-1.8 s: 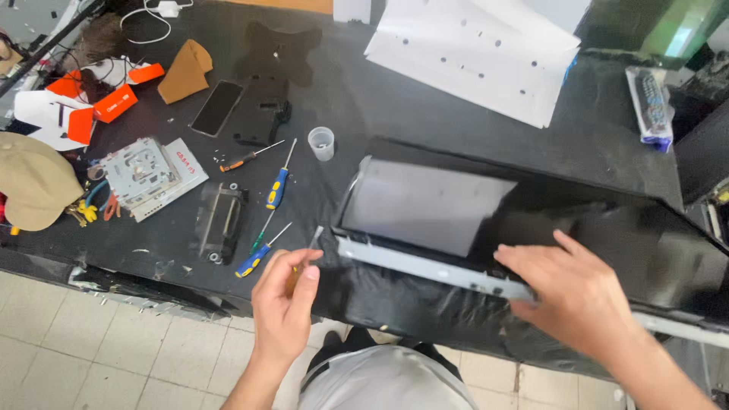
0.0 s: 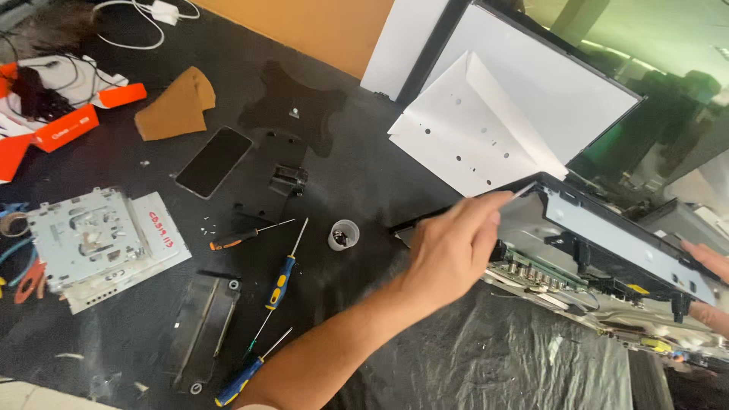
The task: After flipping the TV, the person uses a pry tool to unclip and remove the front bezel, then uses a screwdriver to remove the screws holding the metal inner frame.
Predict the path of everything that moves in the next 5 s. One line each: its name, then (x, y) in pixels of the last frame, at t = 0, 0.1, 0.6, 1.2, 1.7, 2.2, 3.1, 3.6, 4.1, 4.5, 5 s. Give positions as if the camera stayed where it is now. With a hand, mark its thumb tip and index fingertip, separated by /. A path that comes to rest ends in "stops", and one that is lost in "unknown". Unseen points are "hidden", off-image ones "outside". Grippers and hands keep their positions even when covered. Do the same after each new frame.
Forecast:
black LG flat-screen TV: (587, 268) (592, 268) (583, 263) (678, 283) (703, 298) (704, 289) (719, 299) (722, 303) (609, 271) (586, 260) (576, 256)
black plastic TV front bezel: (627, 223) (633, 224) (632, 230) outside outside outside outside outside outside outside (530, 175)
small yellow-handled flat pry screwdriver: (515, 196) (519, 199) (520, 198) (525, 184) (524, 186) (518, 187) (543, 190) (571, 144) (504, 196) stops
left hand: (487, 216)/(502, 196) (488, 222)/(509, 199) (486, 228)/(511, 201) (505, 218)/(519, 193) (494, 211)/(517, 190) (493, 220)/(513, 198) (511, 222)/(546, 190) (546, 169)/(561, 159) (486, 233)/(494, 203) (490, 222)/(504, 203) (478, 218)/(494, 203)
right hand: (682, 308)/(690, 240) (690, 307)/(694, 243) (684, 303)/(687, 240) (559, 173)/(571, 203) (562, 165)/(605, 207) (555, 165)/(599, 209) (563, 167)/(574, 209) (562, 165)/(558, 200) (574, 172)/(551, 190) (553, 183)/(547, 200) (560, 168)/(587, 217)

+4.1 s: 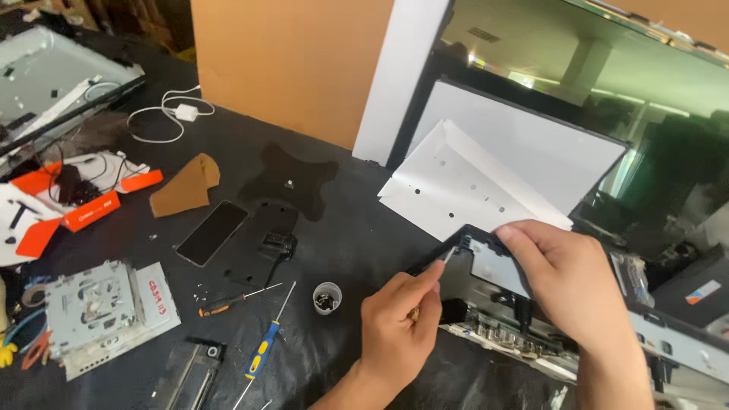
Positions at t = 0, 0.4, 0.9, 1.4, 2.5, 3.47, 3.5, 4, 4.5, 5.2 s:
black LG flat-screen TV: (558, 336) (534, 324) (521, 319) (504, 309) (507, 305) stops
black plastic TV front bezel: (695, 336) (674, 338) (471, 236) (457, 247) (461, 242) (462, 239) (463, 238) (466, 239) (467, 240) (472, 245)
small yellow-handled flat pry screwdriver: (447, 257) (449, 256) (444, 257) (419, 277) (412, 277) (414, 277) (415, 276) (394, 293) (395, 289) (390, 295)
left hand: (434, 295)/(435, 265) (436, 284)/(444, 264) (421, 280)/(438, 265) (408, 299)/(413, 283) (397, 286)/(414, 283) (403, 294)/(413, 280) (402, 293)/(414, 281) (384, 308)/(392, 294) (385, 306)/(391, 293) (383, 311)/(387, 299)
right hand: (508, 232)/(496, 249) (491, 243)/(493, 259) (497, 229)/(527, 277) (503, 228)/(538, 276) (502, 226)/(533, 272) (504, 222)/(542, 269) (504, 221)/(543, 268) (516, 214)/(528, 258) (521, 212)/(544, 261) (536, 214)/(539, 253)

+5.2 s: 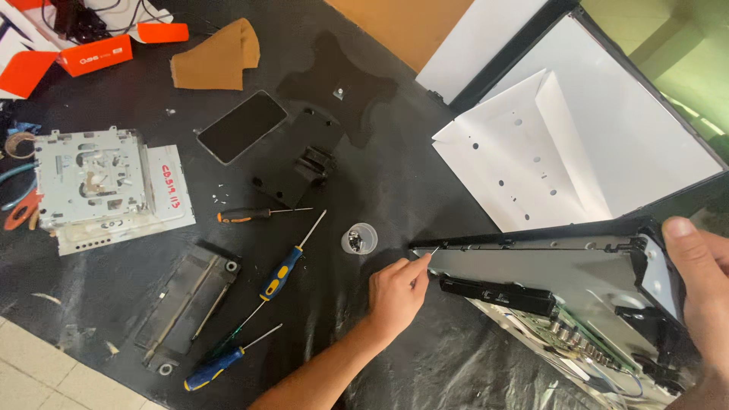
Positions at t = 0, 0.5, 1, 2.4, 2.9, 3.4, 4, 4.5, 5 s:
black LG flat-screen TV: (587, 307) (585, 308) (585, 311) hidden hidden (596, 291) outside outside outside
black plastic TV front bezel: (564, 231) (562, 232) (561, 233) hidden hidden (578, 210) (664, 231) outside outside
small yellow-handled flat pry screwdriver: (433, 252) (432, 255) (434, 252) (414, 249) (416, 244) (440, 258) (664, 308) (634, 274) (631, 287)
left hand: (419, 266)/(428, 256) (417, 269)/(426, 260) (423, 264)/(432, 253) (406, 261)/(413, 254) (404, 245)/(411, 244) (435, 269)/(437, 268) (703, 296)/(687, 273) (643, 275)/(668, 263) (644, 283)/(666, 269)
right hand: (676, 223)/(651, 266) (678, 223)/(661, 253) (678, 224)/(660, 270) unknown

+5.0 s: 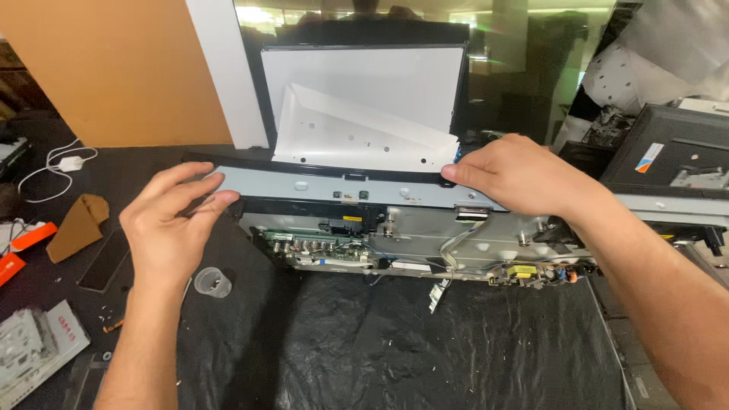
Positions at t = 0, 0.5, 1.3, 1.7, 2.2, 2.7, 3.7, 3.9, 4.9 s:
black LG flat-screen TV: (450, 228) (466, 224) (462, 225) (465, 226) (462, 225) (460, 224) (449, 227) (460, 223) (434, 217)
black plastic TV front bezel: (427, 178) (426, 175) (423, 173) (427, 174) (429, 175) (426, 175) (452, 178) (460, 175) (460, 170)
small yellow-handled flat pry screwdriver: (199, 203) (405, 201) (437, 187) (402, 187) (360, 187) (342, 179) (409, 195) (458, 189) (548, 196)
left hand: (230, 193)/(217, 178) (378, 212)/(380, 205) (411, 207)/(426, 198) (392, 186)/(395, 203) (314, 221)/(336, 210) (306, 220)/(322, 214) (399, 210)/(396, 190) (457, 214)/(447, 188) (559, 220)/(543, 190)
right hand: (444, 167)/(498, 180) (442, 161)/(497, 176) (451, 167)/(453, 186) (448, 163)/(448, 184) (448, 164)/(452, 185) (447, 166)/(455, 190) (584, 174)/(590, 195) (580, 167)/(608, 201) (577, 157)/(598, 192)

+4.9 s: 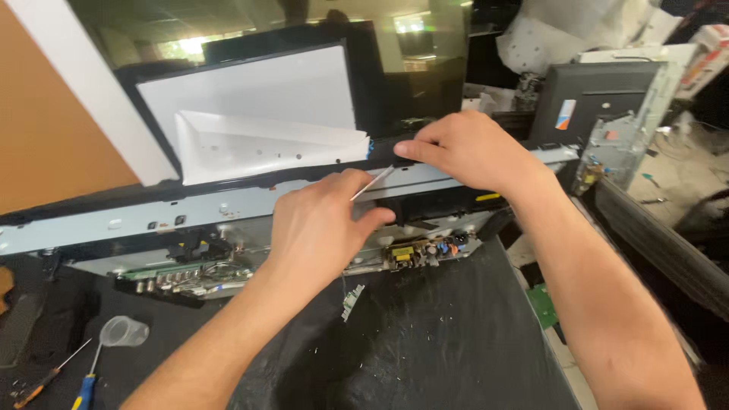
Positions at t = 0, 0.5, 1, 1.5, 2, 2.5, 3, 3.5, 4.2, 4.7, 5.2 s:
black LG flat-screen TV: (268, 228) (272, 220) (303, 228) (300, 230) (304, 231) (309, 228) (307, 231) (327, 231) (285, 356) (370, 366) (320, 389)
black plastic TV front bezel: (296, 174) (281, 173) (274, 182) (259, 185) (262, 185) (267, 181) (265, 182) (296, 179) (293, 323) outside outside
small yellow-handled flat pry screwdriver: (370, 184) (379, 176) (530, 162) (534, 159) (539, 155) (547, 153) (525, 150) (408, 259) outside outside outside
left hand: (382, 206)/(368, 179) (365, 195)/(369, 186) (503, 194)/(519, 177) (515, 167)/(515, 178) (525, 174)/(527, 169) (526, 174)/(526, 181) (502, 180)/(497, 169) (270, 229)/(236, 222) outside outside outside
right hand: (401, 141)/(432, 170) (520, 137)/(530, 152) (511, 135)/(579, 130) (505, 134)/(526, 161) (506, 134)/(542, 161) (510, 133)/(547, 161) (509, 133)/(555, 148) (518, 131)/(512, 145) (442, 362)/(406, 299) outside unknown

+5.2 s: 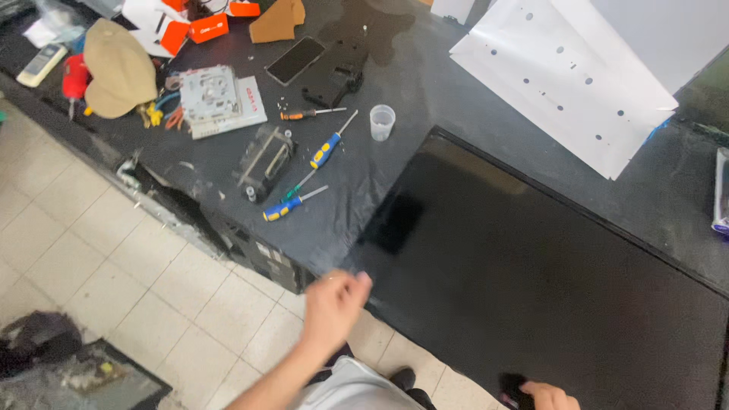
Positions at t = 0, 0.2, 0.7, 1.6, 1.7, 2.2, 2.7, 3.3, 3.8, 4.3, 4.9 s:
black LG flat-screen TV: (537, 282) (528, 274) (497, 254) (503, 260) (509, 267) (509, 299) (500, 283) stops
black plastic TV front bezel: (424, 255) (390, 204) (392, 205) (394, 205) (395, 206) (460, 364) (466, 402) (473, 395) (479, 400) outside outside
small yellow-handled flat pry screwdriver: (342, 273) (350, 232) (368, 238) (351, 225) (369, 227) (365, 231) (316, 214) (332, 222) (435, 315) outside outside
left hand: (373, 284)/(355, 309) (354, 238)/(349, 257) (376, 250)/(369, 265) (364, 233)/(366, 235) (374, 242)/(377, 224) (361, 237)/(362, 217) (321, 223)/(323, 200) (338, 229)/(333, 205) unknown

